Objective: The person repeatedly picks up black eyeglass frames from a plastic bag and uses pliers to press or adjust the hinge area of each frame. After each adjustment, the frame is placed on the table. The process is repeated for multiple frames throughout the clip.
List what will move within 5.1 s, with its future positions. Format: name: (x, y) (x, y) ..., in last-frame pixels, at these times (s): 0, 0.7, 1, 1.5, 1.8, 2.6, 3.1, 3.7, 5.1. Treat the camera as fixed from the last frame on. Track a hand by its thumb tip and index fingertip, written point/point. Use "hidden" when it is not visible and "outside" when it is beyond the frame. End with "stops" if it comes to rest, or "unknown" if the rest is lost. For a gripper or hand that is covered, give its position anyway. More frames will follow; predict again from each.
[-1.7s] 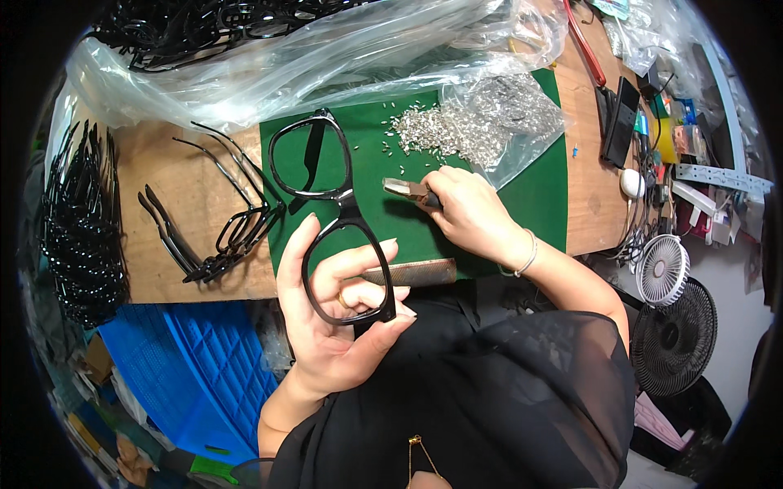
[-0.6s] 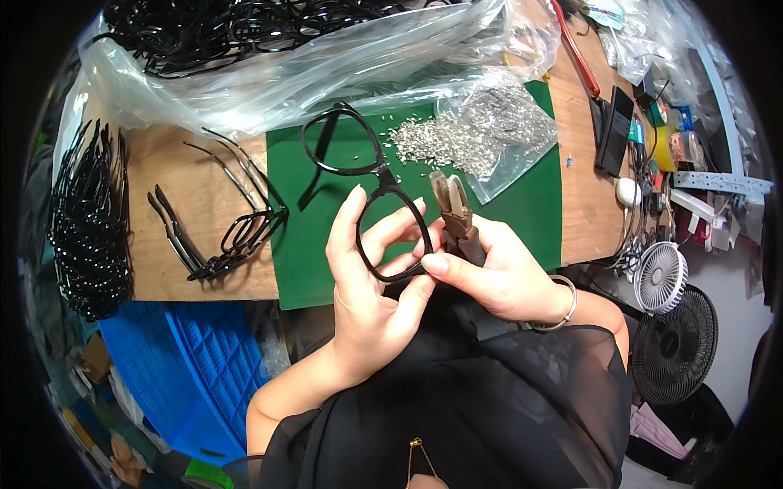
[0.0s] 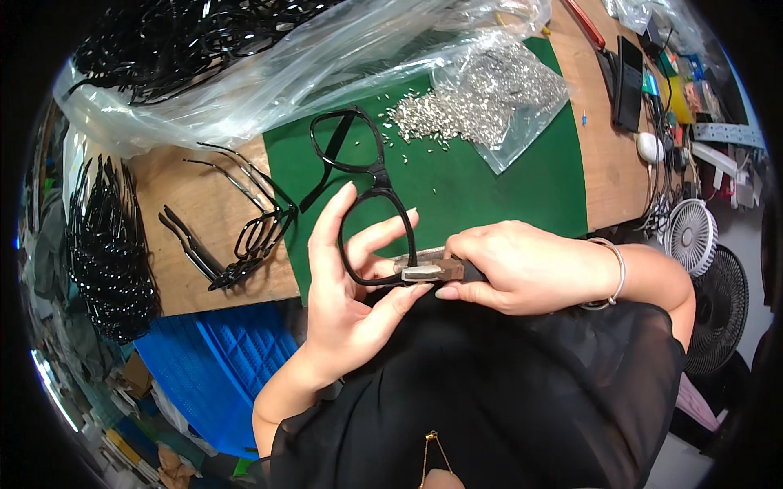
metal pliers with dark handles: (447, 270) (466, 217) (437, 218) (450, 217) (460, 258) (456, 206) (431, 184) (453, 208) (438, 290)
black eyeglass frame: (367, 189) (352, 187) (372, 183) (372, 179) (359, 187) (379, 169) (365, 268) (400, 267) (385, 318)
left hand: (425, 287)/(342, 184) (423, 281)/(331, 184) (434, 277)/(354, 183) (441, 277)/(352, 178) (426, 291)/(336, 187) (426, 272)/(356, 170) (409, 354)/(342, 245) (432, 290)/(406, 249) (415, 354)/(407, 307)
right hand: (449, 295)/(464, 270) (448, 259)/(446, 254) (426, 263)/(402, 254) (426, 253)/(417, 251) (455, 291)/(448, 275) (454, 236)/(461, 224) (454, 196)/(451, 185) (435, 229)/(442, 216) (440, 306)/(430, 282)

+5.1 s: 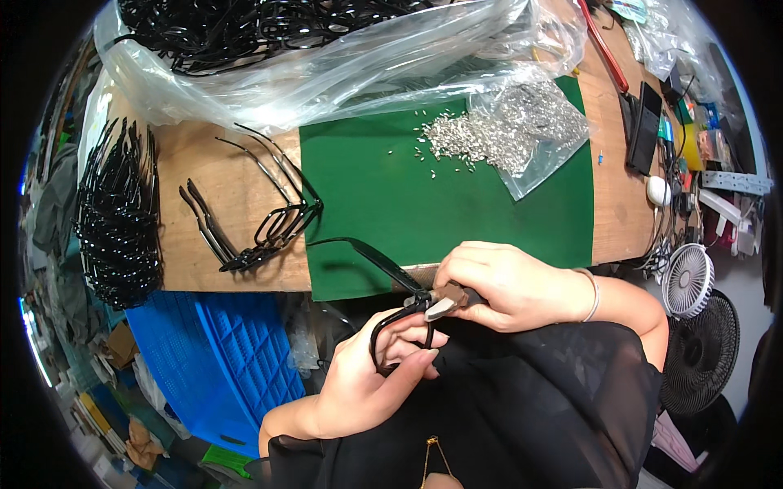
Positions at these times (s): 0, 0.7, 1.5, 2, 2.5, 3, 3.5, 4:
metal pliers with dark handles: (454, 298) (453, 282) (440, 221) (448, 228) (457, 215) (437, 187) (445, 196) (440, 198)
black eyeglass frame: (401, 318) (381, 325) hidden hidden hidden hidden hidden hidden
black eyeglass frame: hidden hidden hidden outside (406, 261) (373, 234) (361, 224) (357, 218)
left hand: (425, 356)/(424, 310) (402, 343)/(405, 311) (416, 73)/(395, 43) outside (422, 352)/(380, 263) (423, 355)/(336, 230) (420, 333)/(323, 225) (421, 325)/(318, 221)
right hand: (453, 313)/(447, 290) (448, 295)/(448, 272) (439, 241)/(445, 223) (456, 242)/(448, 224) (476, 230)/(466, 191) (449, 201)/(454, 190) (460, 208)/(458, 196) (459, 211)/(461, 197)

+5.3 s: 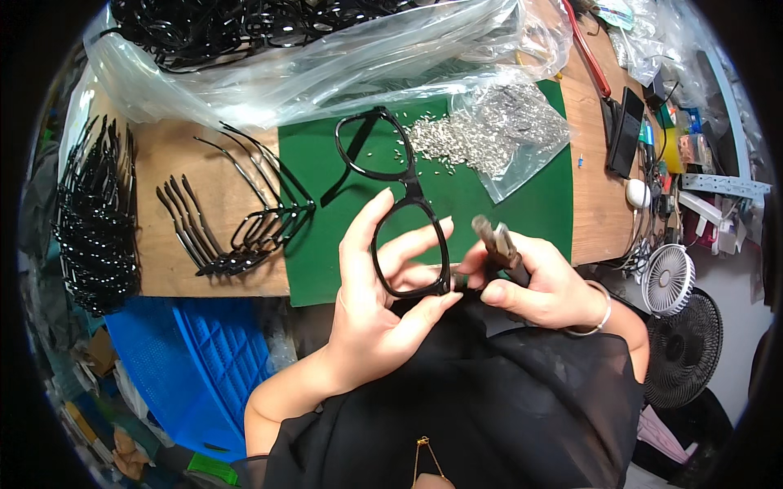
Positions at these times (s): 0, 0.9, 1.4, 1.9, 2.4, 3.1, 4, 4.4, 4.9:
metal pliers with dark handles: (503, 252) (448, 237) (426, 192) (462, 215) (472, 220) (475, 265) (438, 283) (432, 225) (433, 197)
black eyeglass frame: (400, 196) (384, 215) (368, 300) (400, 276) (421, 276) (393, 305) (368, 309) (294, 240) hidden
stack of black eyeglass frames: (252, 238) (252, 238) (252, 238) (252, 238) (252, 238) (252, 238) (252, 238) (236, 235) (175, 195)
left hand: (446, 299)/(385, 194) (414, 330)/(362, 205) (347, 359)/(365, 296) (422, 305)/(404, 258) (446, 306)/(427, 256) (419, 345)/(406, 281) (383, 330)/(381, 294) (296, 244)/(273, 198) (188, 217)/(181, 195)
right hand: (475, 297)/(465, 270) (458, 255)/(461, 238) (444, 202)/(446, 196) (439, 237)/(446, 229) (438, 248)/(443, 244) (442, 301)/(447, 273) (429, 310)/(434, 281) (424, 253)/(430, 232) (422, 223)/(425, 212)

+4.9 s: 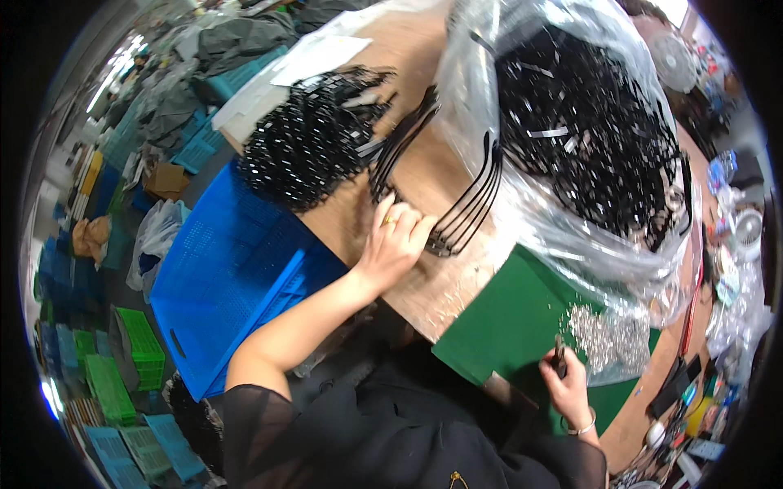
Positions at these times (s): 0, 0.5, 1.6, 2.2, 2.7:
metal pliers with dark handles: (559, 356) (571, 360) (554, 392) (540, 340) (562, 345)
stack of black eyeglass frames: (421, 208) (351, 107) hidden hidden hidden
black eyeglass frame: hidden hidden (678, 160) (503, 274) (524, 296)
left hand: (419, 232)/(431, 216) (364, 130)/(361, 126) (685, 142)/(670, 142) (495, 320)/(494, 318) (520, 362)/(513, 289)
right hand: (542, 366)/(548, 361) (554, 369)/(557, 362) (546, 374)/(550, 376) (553, 358)/(563, 334) (559, 358)/(566, 354)

